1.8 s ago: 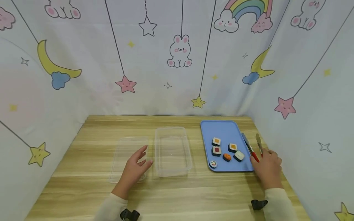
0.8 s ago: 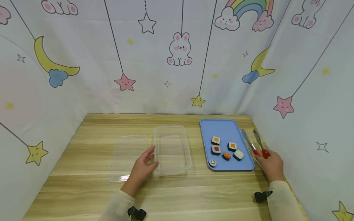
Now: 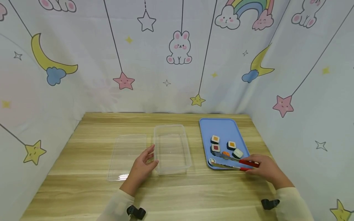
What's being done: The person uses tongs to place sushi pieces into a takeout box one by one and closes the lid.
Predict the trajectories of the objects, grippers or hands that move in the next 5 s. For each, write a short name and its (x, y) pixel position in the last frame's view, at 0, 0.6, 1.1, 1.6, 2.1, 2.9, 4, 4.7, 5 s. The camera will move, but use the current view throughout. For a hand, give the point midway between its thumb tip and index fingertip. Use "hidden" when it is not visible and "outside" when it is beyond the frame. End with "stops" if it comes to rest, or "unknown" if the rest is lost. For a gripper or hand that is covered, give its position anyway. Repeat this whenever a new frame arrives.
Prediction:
red-handled metal tongs: (238, 165) (237, 165) (235, 153) (216, 137) (191, 135) (179, 134) (249, 145) (251, 151) (250, 150)
small round white sushi roll: (212, 161) (212, 161) (212, 147) (192, 132) (169, 136) (163, 139) stops
right hand: (239, 165) (238, 166) (238, 155) (218, 138) (193, 136) (181, 134) (249, 147) (252, 153) (252, 153)

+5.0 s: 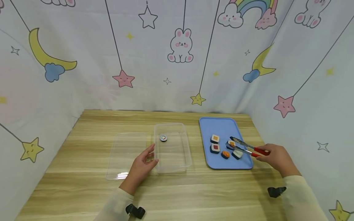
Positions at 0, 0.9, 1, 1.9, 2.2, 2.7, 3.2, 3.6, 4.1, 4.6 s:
red-handled metal tongs: (251, 150) (230, 130) (224, 128) (180, 139) (180, 140) (181, 136) (215, 129) (237, 142) (237, 145) (236, 145)
square sushi with orange center: (231, 145) (209, 125) (203, 123) (162, 143) stops
right hand: (251, 153) (231, 132) (225, 130) (181, 140) (181, 140) (183, 137) (215, 131) (237, 142) (237, 146) (237, 146)

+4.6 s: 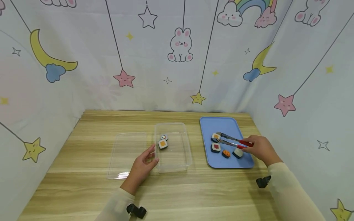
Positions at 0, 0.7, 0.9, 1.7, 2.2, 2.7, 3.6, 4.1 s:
red-handled metal tongs: (237, 144) (229, 134) (221, 132) (187, 146) (184, 147) (196, 139) (238, 151) (238, 151)
square sushi with orange center: (216, 138) (206, 127) (197, 126) (164, 150) (163, 153) stops
right hand: (237, 145) (230, 136) (222, 135) (189, 146) (186, 147) (197, 140) (239, 151) (239, 153)

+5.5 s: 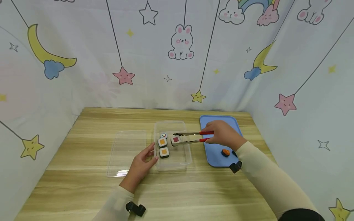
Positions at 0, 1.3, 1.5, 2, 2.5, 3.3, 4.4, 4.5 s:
red-handled metal tongs: (197, 137) (193, 135) (202, 130) (242, 144) (250, 155) (245, 145) (192, 130) (191, 130)
square sushi with red center: (175, 141) (174, 148) stops
orange roe-topped sushi: (226, 152) (226, 152) (226, 152) (226, 152) (226, 152) (221, 139) (173, 134) (172, 135)
right hand: (199, 138) (195, 136) (204, 132) (243, 145) (251, 156) (246, 146) (193, 131) (193, 131)

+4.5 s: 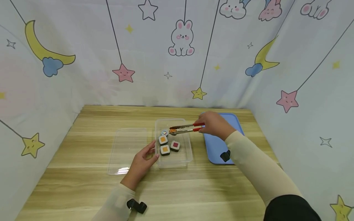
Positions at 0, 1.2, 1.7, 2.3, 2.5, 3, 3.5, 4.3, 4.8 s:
red-handled metal tongs: (192, 128) (246, 139) (264, 158) (261, 154) (255, 146) (217, 137) (198, 143) (198, 143) (239, 134)
white-topped sushi: (238, 149) (238, 149) (238, 149) (237, 143) (230, 136) (191, 135) (176, 150) (175, 157) (175, 157)
right hand: (193, 129) (247, 141) (264, 160) (261, 156) (255, 148) (219, 139) (199, 143) (199, 143) (237, 137)

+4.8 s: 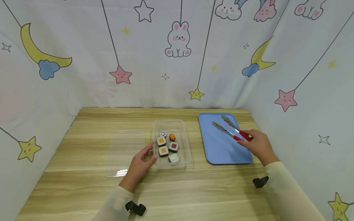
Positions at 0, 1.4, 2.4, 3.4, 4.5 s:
red-handled metal tongs: (237, 134) (254, 143) stops
clear plastic lid: (126, 153) (126, 153) (126, 153) (128, 150) (131, 122)
left hand: (153, 148) (146, 143) (113, 145) (112, 143) (112, 120)
right hand: (235, 136) (246, 134) (145, 144) (143, 143) (147, 115)

